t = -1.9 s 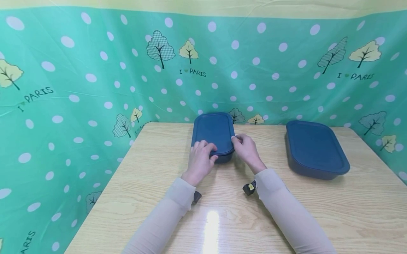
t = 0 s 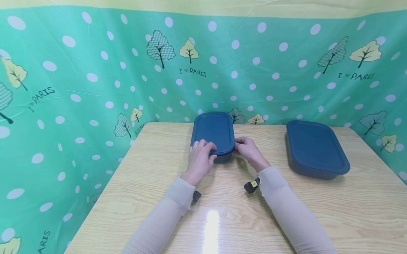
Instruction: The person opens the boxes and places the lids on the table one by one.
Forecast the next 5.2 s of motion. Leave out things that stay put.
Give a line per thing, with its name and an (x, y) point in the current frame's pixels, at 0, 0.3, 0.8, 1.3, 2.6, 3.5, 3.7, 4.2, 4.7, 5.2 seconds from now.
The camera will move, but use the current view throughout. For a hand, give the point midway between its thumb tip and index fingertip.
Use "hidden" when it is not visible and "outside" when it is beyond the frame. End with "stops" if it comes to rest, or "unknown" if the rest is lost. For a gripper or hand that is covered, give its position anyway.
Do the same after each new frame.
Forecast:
left hand: (214, 153) (214, 153) (214, 153) (214, 153) (213, 150) (213, 148) (213, 147) (212, 146) stops

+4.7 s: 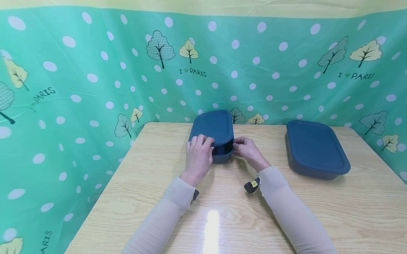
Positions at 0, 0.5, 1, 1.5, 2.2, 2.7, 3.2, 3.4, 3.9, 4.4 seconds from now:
dark blue plastic lid: (212, 128) (212, 127) (211, 126) (211, 126) (211, 124) (210, 122) (210, 121) (210, 121) (208, 119) (207, 117)
left hand: (211, 144) (211, 144) (210, 142) (209, 141) (207, 140) (207, 139) (205, 138) (205, 138) (202, 136) (199, 135)

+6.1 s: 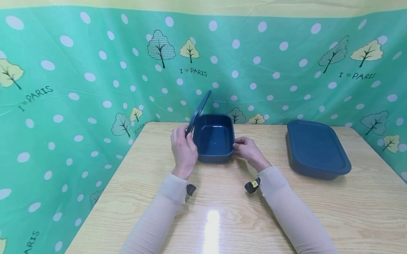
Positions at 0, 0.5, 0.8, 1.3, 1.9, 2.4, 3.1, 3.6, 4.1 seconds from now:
dark blue plastic lid: (198, 113) (195, 112) (194, 113) (189, 113) (186, 114) (183, 115) (180, 117) (177, 119) (175, 121)
left hand: (187, 130) (184, 129) (182, 129) (178, 129) (174, 129) (170, 130) (166, 131) (162, 133) (160, 136)

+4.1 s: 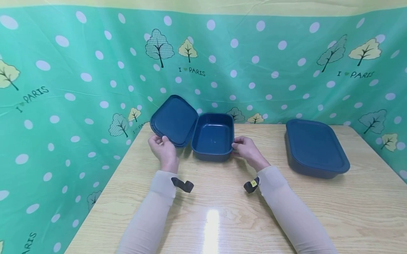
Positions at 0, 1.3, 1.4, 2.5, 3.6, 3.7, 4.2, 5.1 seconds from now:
dark blue plastic lid: (174, 121) (172, 126) (172, 127) (172, 131) (172, 134) stops
left hand: (159, 136) (158, 141) (158, 142) (161, 147) (161, 148) (161, 148) (158, 149) (158, 152)

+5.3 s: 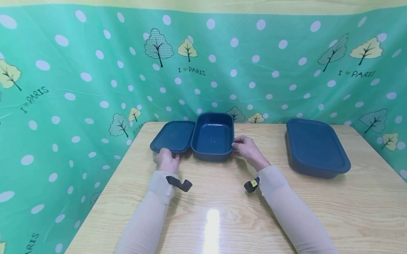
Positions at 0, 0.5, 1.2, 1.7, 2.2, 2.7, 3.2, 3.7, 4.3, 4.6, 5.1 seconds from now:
left hand: (159, 153) (159, 155) (162, 156) (162, 158) (161, 160) (160, 160) (164, 157) (167, 151) (179, 139) (188, 138) (199, 139)
right hand: (232, 143) (232, 143) (231, 143) (232, 143) (232, 143) (232, 143) (232, 143) (233, 141) (240, 138) (241, 139) (250, 139)

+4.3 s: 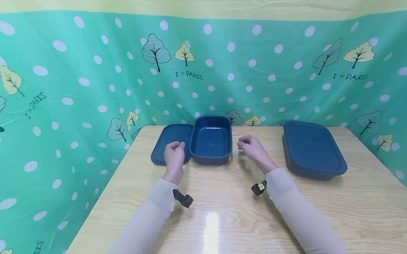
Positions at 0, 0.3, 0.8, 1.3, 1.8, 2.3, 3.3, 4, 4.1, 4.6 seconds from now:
left hand: (177, 143) (186, 142) (197, 142) (209, 143) (218, 144) (229, 146) (252, 149) (270, 154) (273, 154) (283, 153)
right hand: (237, 141) (239, 141) (247, 142) (255, 144) (265, 146) (279, 145) (302, 144) (324, 146) (326, 146) (335, 146)

